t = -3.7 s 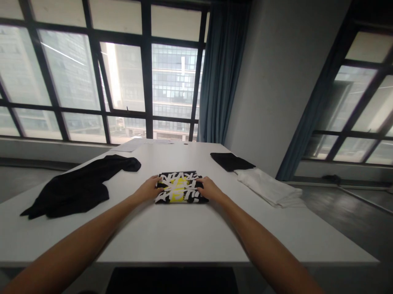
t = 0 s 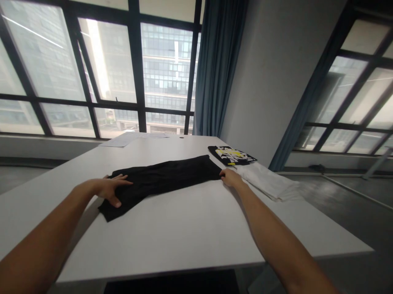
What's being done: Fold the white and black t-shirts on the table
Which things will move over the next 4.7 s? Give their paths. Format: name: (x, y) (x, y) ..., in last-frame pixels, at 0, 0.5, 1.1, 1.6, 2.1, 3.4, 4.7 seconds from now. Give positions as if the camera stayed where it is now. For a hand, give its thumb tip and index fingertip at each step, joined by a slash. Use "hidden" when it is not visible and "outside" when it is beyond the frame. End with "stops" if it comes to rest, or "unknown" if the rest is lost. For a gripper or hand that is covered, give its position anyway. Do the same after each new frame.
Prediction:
black t-shirt with white Nike logo: (163, 178) (175, 175) (160, 207) (160, 204) (148, 186) (160, 182) (168, 178)
left hand: (118, 206)/(132, 183) (130, 173)/(129, 176) (131, 170)/(126, 172) (142, 184)/(136, 174) (151, 188)/(144, 179) (158, 189)/(156, 179) (133, 200)/(142, 183)
right hand: (221, 177)/(220, 175) (226, 172)/(225, 171) (224, 161)/(226, 157) (214, 185)/(213, 181) (209, 184)/(208, 181) (211, 160)/(207, 161) (237, 187)/(230, 187)

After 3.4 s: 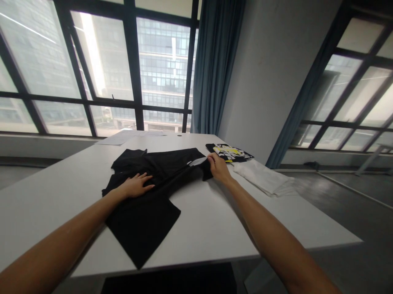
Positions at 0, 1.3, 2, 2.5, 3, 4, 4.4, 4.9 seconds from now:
black t-shirt with white Nike logo: (157, 180) (165, 175) (167, 179) (173, 178) (172, 179) (175, 179) (174, 179) (174, 189)
left hand: (155, 187)/(153, 177) (129, 198)/(138, 181) (115, 200)/(118, 200) (125, 179)/(124, 183) (110, 184)/(99, 192) (138, 185)/(140, 177) (140, 192)/(141, 180) (131, 184)/(130, 175)
right hand: (208, 157)/(204, 158) (234, 184)/(226, 184) (240, 174)/(239, 172) (233, 171)/(234, 170) (233, 177)/(232, 171) (226, 173)/(224, 168) (214, 183)/(212, 176) (217, 180)/(216, 175)

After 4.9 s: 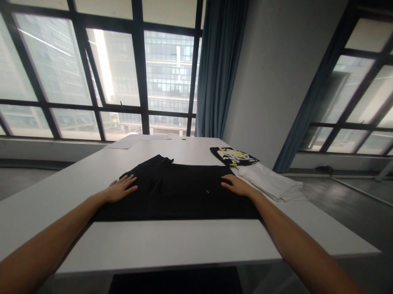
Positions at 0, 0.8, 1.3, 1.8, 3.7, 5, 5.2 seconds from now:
black t-shirt with white Nike logo: (178, 192) (183, 207) (178, 189) (178, 192) (199, 185) (180, 181) (182, 182)
left hand: (137, 187)/(136, 178) (149, 171)/(148, 163) (138, 163)/(140, 155) (133, 178)/(136, 177) (172, 171)/(165, 168) (161, 196)/(167, 193) (163, 197)/(164, 200)
right hand: (221, 183)/(220, 178) (220, 179)/(214, 173) (229, 175)/(225, 172) (235, 178)/(227, 175) (219, 179)/(222, 183) (208, 191)/(201, 194) (210, 192)/(204, 194)

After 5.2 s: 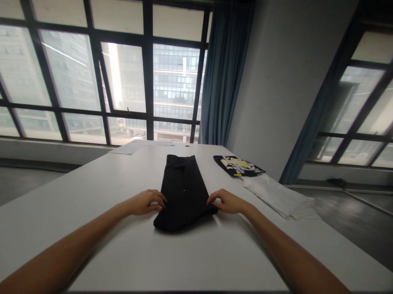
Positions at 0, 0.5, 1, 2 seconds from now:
left hand: (164, 208)/(165, 211) (164, 185)/(164, 179) (169, 196)/(171, 184) (168, 198)/(168, 190)
right hand: (213, 205)/(207, 207) (213, 186)/(212, 179) (212, 199)/(206, 188) (209, 188)/(205, 185)

